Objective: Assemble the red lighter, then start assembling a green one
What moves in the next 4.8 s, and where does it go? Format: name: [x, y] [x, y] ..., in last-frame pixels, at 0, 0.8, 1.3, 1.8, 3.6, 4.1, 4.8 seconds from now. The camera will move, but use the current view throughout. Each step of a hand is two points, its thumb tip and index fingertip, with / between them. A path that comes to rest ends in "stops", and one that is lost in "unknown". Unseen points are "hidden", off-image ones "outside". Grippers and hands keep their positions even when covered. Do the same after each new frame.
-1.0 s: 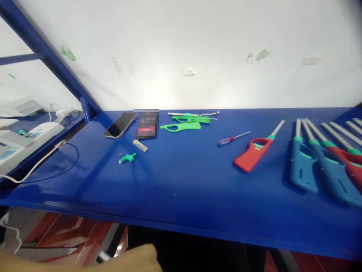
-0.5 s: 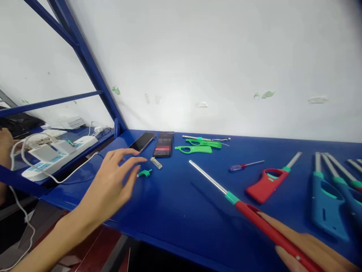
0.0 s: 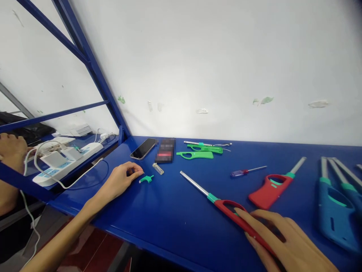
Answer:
red long-neck lighter: [236, 215] hidden hidden [234, 217] [238, 208] stops
purple-handled screwdriver: [245, 172] [245, 172] [245, 172] [245, 172] outside outside outside
left hand: [143, 172]/[142, 167] [155, 170]/[151, 174] [149, 175]/[147, 179] [145, 176]/[142, 179] [286, 246]/[314, 239] [288, 250]/[319, 235] [288, 254]/[320, 237]

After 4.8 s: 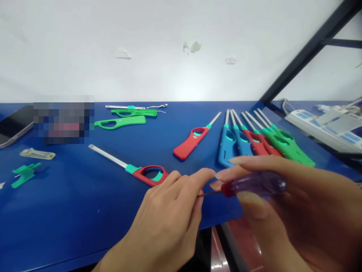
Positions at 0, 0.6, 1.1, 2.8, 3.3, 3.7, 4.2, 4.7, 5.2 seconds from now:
red long-neck lighter: [153, 177] [154, 175] [154, 176] [156, 177] [155, 182] [157, 183] [151, 186] stops
purple-handled screwdriver: [240, 187] [241, 185] [241, 187] [260, 174] [249, 167] [241, 166] [235, 171] [230, 180] [225, 177]
left hand: [194, 196]/[213, 175] [194, 196]/[215, 178] [194, 194]/[212, 177] [196, 185]/[227, 166] [198, 189]/[221, 168] [204, 194]/[221, 164] [202, 196]/[213, 176] [202, 195]/[216, 170] [202, 196]/[213, 171]
right hand: [241, 186]/[235, 166] [240, 188]/[232, 162] [243, 177]/[238, 167] [251, 171]/[243, 153] [251, 170]/[245, 147] [237, 173]/[237, 151] [247, 166]/[227, 159] [224, 182]/[234, 183] [243, 173]/[217, 164]

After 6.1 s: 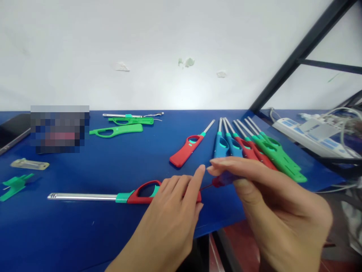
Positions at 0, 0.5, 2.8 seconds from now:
purple-handled screwdriver: [219, 181] [216, 186] [211, 186]
left hand: [198, 201]/[206, 169] [197, 201]/[207, 165] [192, 197]/[207, 163]
right hand: [227, 174]/[220, 164] [215, 183]/[230, 179] [227, 182]/[219, 185]

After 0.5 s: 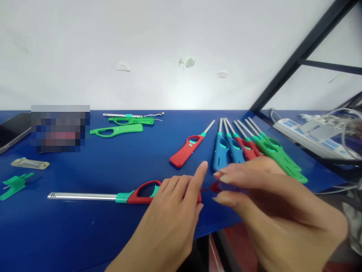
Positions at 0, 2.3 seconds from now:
right hand: [215, 184]/[231, 180] [227, 183]/[220, 186]

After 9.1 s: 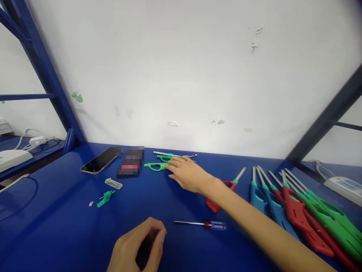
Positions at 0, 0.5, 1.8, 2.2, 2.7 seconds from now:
green lighter shell half: [159, 166] [165, 178] [160, 203] stops
green lighter shell half: [168, 158] [168, 158] [177, 163] [178, 163] [183, 172]
right hand: [169, 180]/[165, 169] [171, 198]/[167, 184] [180, 181]/[179, 169] [182, 177]/[181, 166] [184, 178]/[183, 167]

